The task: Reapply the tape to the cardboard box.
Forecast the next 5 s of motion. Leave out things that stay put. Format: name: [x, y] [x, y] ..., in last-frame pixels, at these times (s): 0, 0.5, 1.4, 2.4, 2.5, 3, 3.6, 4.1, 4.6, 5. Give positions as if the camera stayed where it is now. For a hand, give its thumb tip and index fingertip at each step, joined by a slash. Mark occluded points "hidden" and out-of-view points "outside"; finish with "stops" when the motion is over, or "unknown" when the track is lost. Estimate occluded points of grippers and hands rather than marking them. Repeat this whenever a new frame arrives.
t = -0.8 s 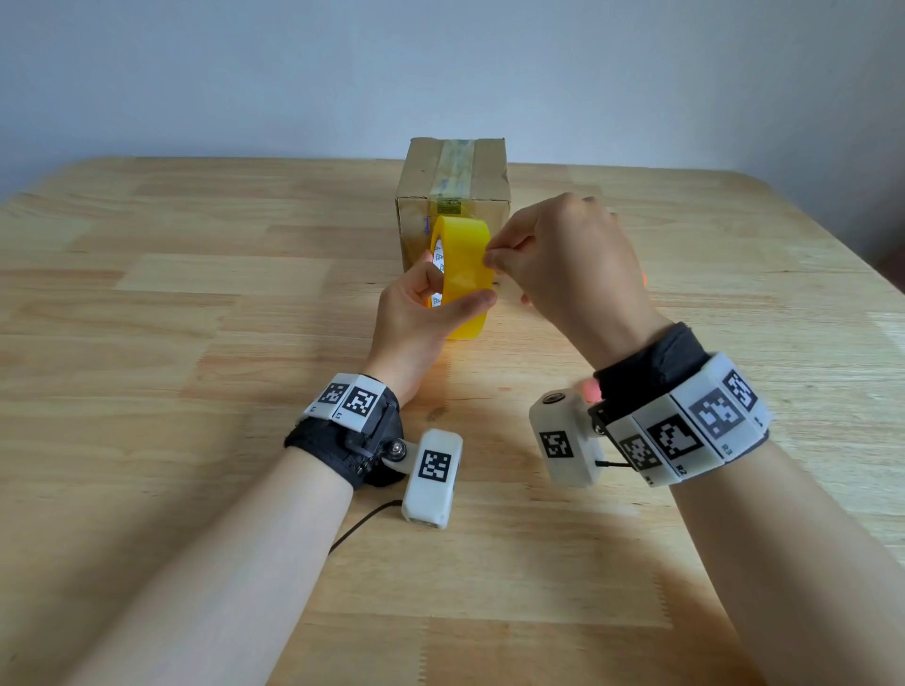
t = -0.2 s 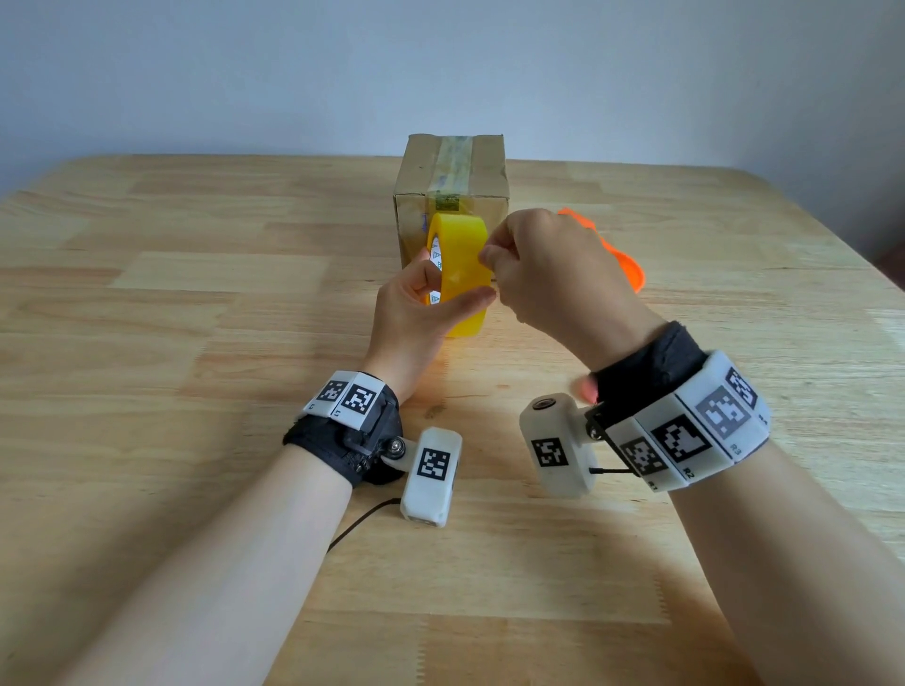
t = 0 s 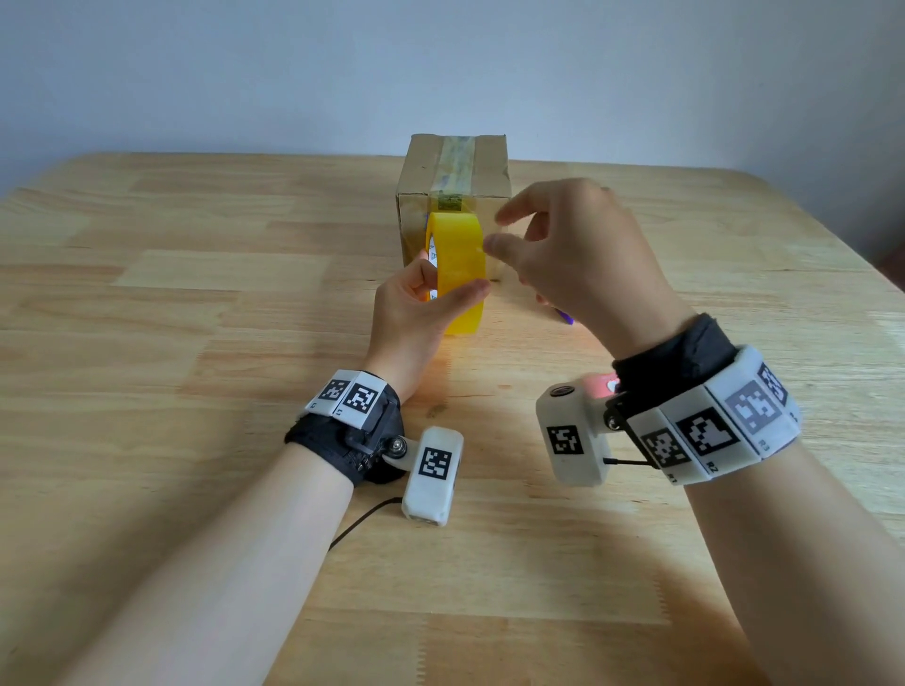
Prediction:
yellow packing tape roll: [455, 273] [474, 276] [469, 275] [469, 282] [470, 283] [497, 296] [490, 298] [486, 303] [484, 310] [511, 308]
left hand: [485, 286]/[465, 289] [505, 287]/[488, 269] [489, 289]/[490, 274] [487, 269]/[483, 293] [492, 262]/[481, 291] [505, 248]/[465, 243] [498, 234]/[493, 217] [492, 233]/[488, 239] [484, 240]/[481, 239] [498, 257]/[493, 232]
right hand: [482, 229]/[493, 225] [513, 243]/[509, 253] [475, 253]/[495, 228] [477, 254]/[474, 266] [480, 239]/[480, 253] [516, 208]/[519, 226] [508, 210]/[512, 228] [510, 212]/[528, 207] [488, 254]/[487, 247] [531, 214]/[522, 246]

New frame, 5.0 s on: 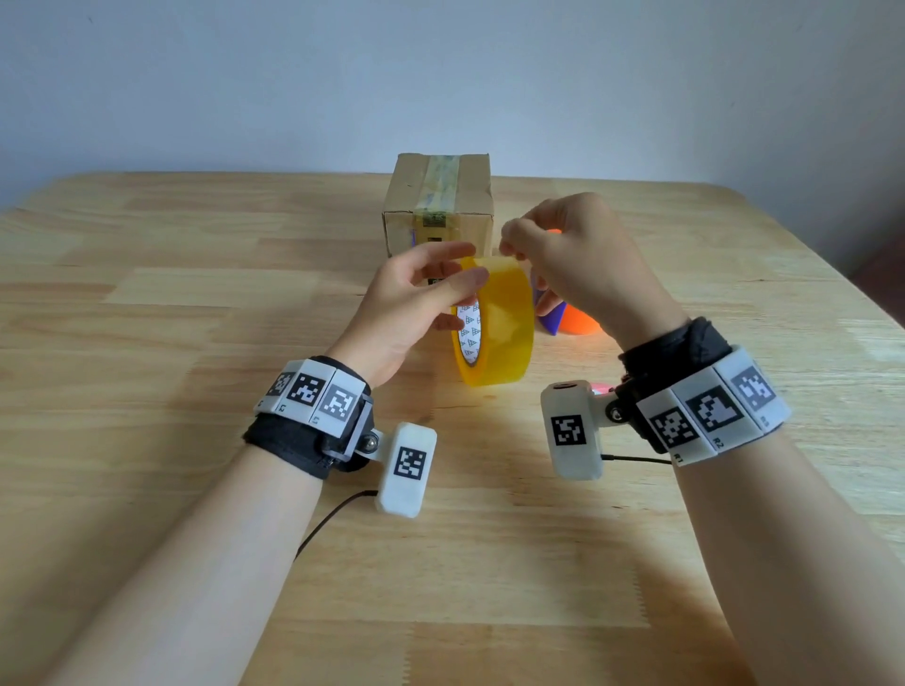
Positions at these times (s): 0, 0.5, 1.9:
yellow packing tape roll: [493, 321] [486, 325] [617, 348]
left hand: [480, 272]/[475, 248] [470, 288]/[477, 260] [420, 248]/[391, 246]
right hand: [510, 231]/[502, 262] [475, 267]/[504, 267] [559, 242]/[550, 230]

